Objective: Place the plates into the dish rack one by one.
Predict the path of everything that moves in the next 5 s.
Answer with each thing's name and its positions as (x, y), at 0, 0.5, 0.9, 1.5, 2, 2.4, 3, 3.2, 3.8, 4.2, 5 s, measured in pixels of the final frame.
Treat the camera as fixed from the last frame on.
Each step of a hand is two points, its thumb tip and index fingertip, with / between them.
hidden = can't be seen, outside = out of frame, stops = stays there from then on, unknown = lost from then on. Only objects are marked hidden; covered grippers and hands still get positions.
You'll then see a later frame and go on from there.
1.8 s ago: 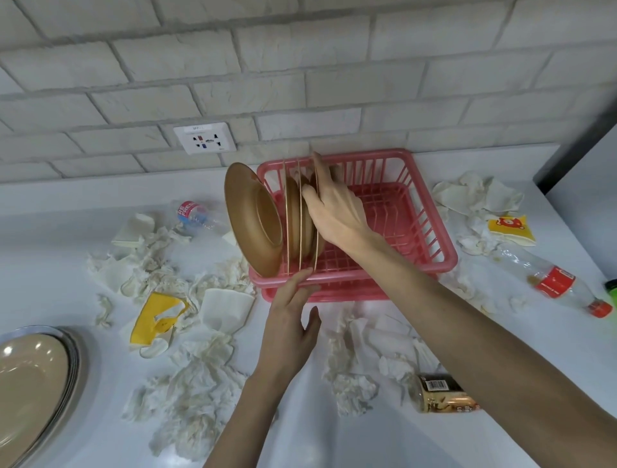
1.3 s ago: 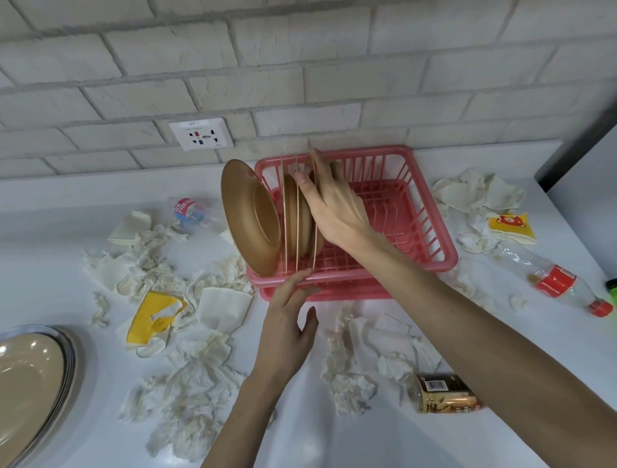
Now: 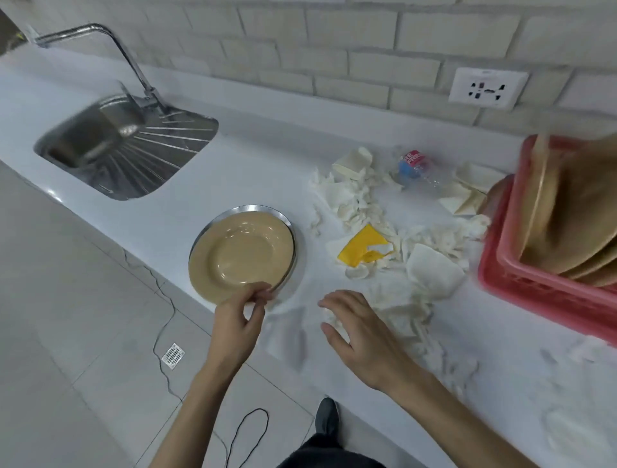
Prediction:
tan plate: (241, 257) (252, 264) (247, 260) (319, 250) (498, 362) outside outside outside outside outside outside
left hand: (257, 303)/(271, 289) (232, 233)/(233, 219) (233, 227)/(234, 207) (278, 208)/(288, 189) (440, 320)/(446, 289) (527, 372)/(519, 336) outside outside (608, 363)/outside (603, 361)/outside (548, 355)/(578, 346)
right hand: (323, 321)/(318, 303) (275, 290)/(277, 266) (272, 289)/(281, 261) (372, 276)/(395, 240) outside outside outside outside outside outside outside

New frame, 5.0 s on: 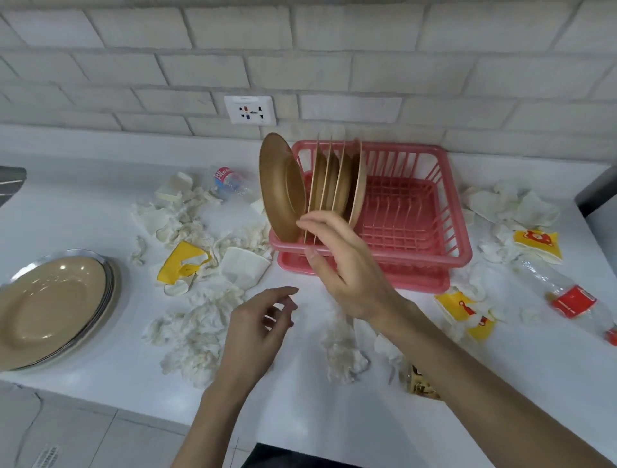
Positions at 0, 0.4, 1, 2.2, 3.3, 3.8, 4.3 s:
tan plate: (48, 311) (48, 311) (66, 309) (169, 297) (438, 231) (387, 182) (368, 200)
left hand: (284, 306)/(297, 292) (154, 338)/(160, 362) outside (104, 291)/(101, 261) (366, 293)/(370, 260) (358, 296)/(369, 259) (354, 295)/(372, 277)
right hand: (309, 244)/(300, 222) (194, 334)/(189, 340) (75, 340)/(75, 316) (196, 284)/(193, 259) (490, 188)/(480, 200) (416, 138)/(413, 145) (388, 166)/(383, 159)

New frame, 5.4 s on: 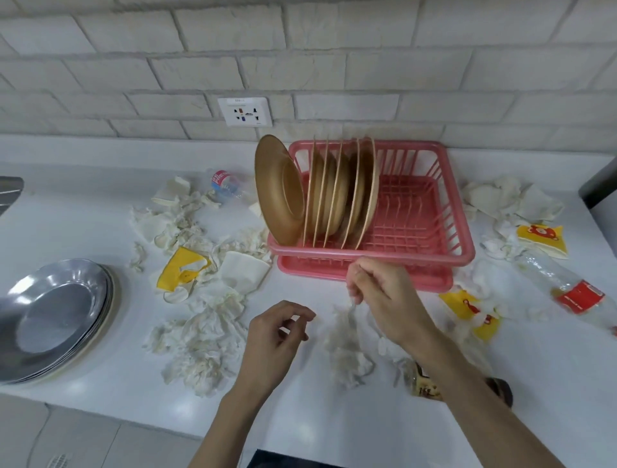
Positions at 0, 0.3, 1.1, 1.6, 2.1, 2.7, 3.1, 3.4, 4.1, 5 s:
steel plate: (46, 318) (46, 318) (76, 319) (50, 312) (111, 314) (318, 327) (435, 303) (473, 192) (393, 187) (378, 189)
left hand: (298, 320)/(314, 321) (210, 339)/(225, 333) (19, 320)/outside outside (36, 299)/(24, 273) (253, 336)/(241, 300) (341, 331)/(343, 303) (383, 299)/(387, 262) (377, 293)/(374, 248) (370, 291)/(365, 247)
right hand: (354, 268)/(353, 291) (236, 328)/(250, 346) (78, 345)/(80, 339) (92, 337)/(97, 326) (149, 310)/(143, 293) (356, 307)/(341, 264) (500, 268)/(494, 263) (539, 142)/(538, 151) (412, 138)/(409, 138) (376, 133)/(385, 143)

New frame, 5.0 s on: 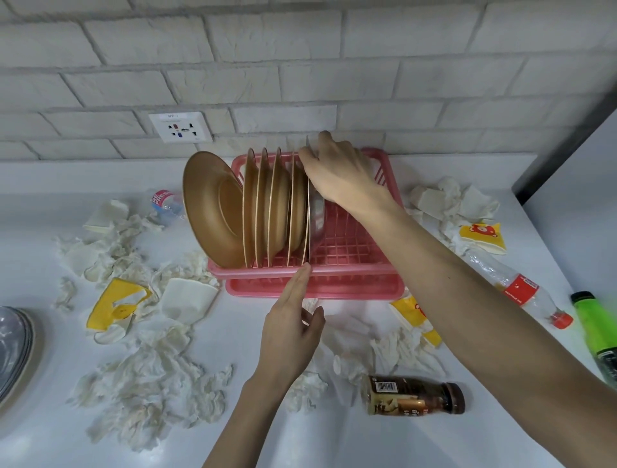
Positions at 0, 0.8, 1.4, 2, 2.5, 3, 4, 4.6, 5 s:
steel plate: (8, 349) (8, 349) (8, 349) (8, 349) (15, 369) outside (214, 277) (423, 181) (374, 182)
left hand: (318, 309)/(309, 263) (310, 314)/(307, 271) (139, 348)/(150, 325) outside outside outside (137, 348)/(144, 304) (312, 306)/(330, 287) (335, 305)/(341, 264)
right hand: (307, 146)/(319, 155) (305, 149)/(320, 151) (145, 297)/(148, 297) outside outside outside (176, 297)/(185, 203) (468, 178)/(493, 42) (404, 151)/(406, 95)

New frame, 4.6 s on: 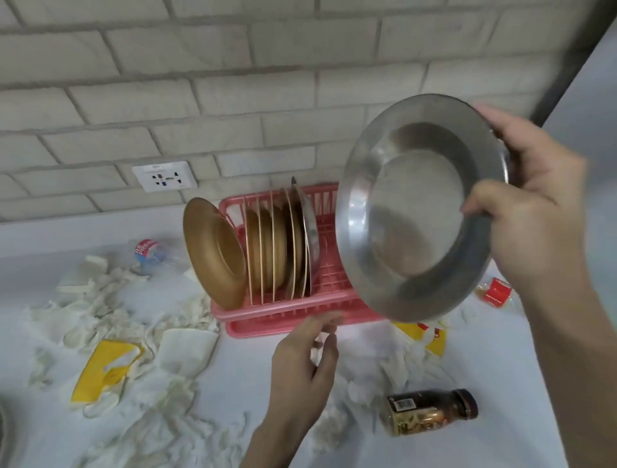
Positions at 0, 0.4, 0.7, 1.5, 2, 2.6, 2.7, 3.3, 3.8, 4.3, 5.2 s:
steel plate: (421, 207) (367, 211) (336, 221) (322, 233) (318, 235) (319, 227) stops
left hand: (330, 333)/(346, 311) (345, 330)/(344, 290) (345, 328)/(334, 281) (341, 325)/(325, 278) (333, 329)/(320, 284) (335, 330)/(324, 287) (333, 330)/(322, 288) (282, 359)/(296, 333) (63, 448)/(74, 440) outside outside
right hand: (462, 203)/(468, 105) (391, 183)/(385, 138) (350, 190)/(344, 153) (312, 196)/(320, 169) (311, 209)/(321, 182) (308, 216)/(310, 194) (308, 215)/(316, 191) (292, 305)/(282, 274) (93, 432)/(76, 438) outside outside

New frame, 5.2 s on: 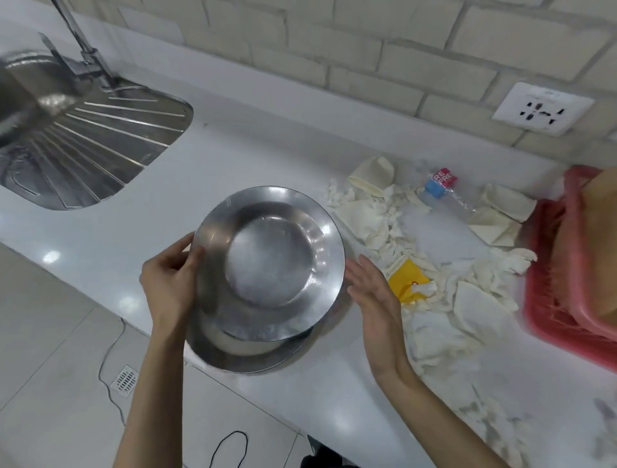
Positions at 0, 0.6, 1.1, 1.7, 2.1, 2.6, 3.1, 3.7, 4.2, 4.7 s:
steel plate: (269, 262) (467, 295) outside outside outside outside outside outside outside outside
left hand: (200, 247)/(202, 230) (427, 330)/(420, 287) outside outside outside outside outside outside outside outside
right hand: (347, 288)/(352, 254) outside outside unknown

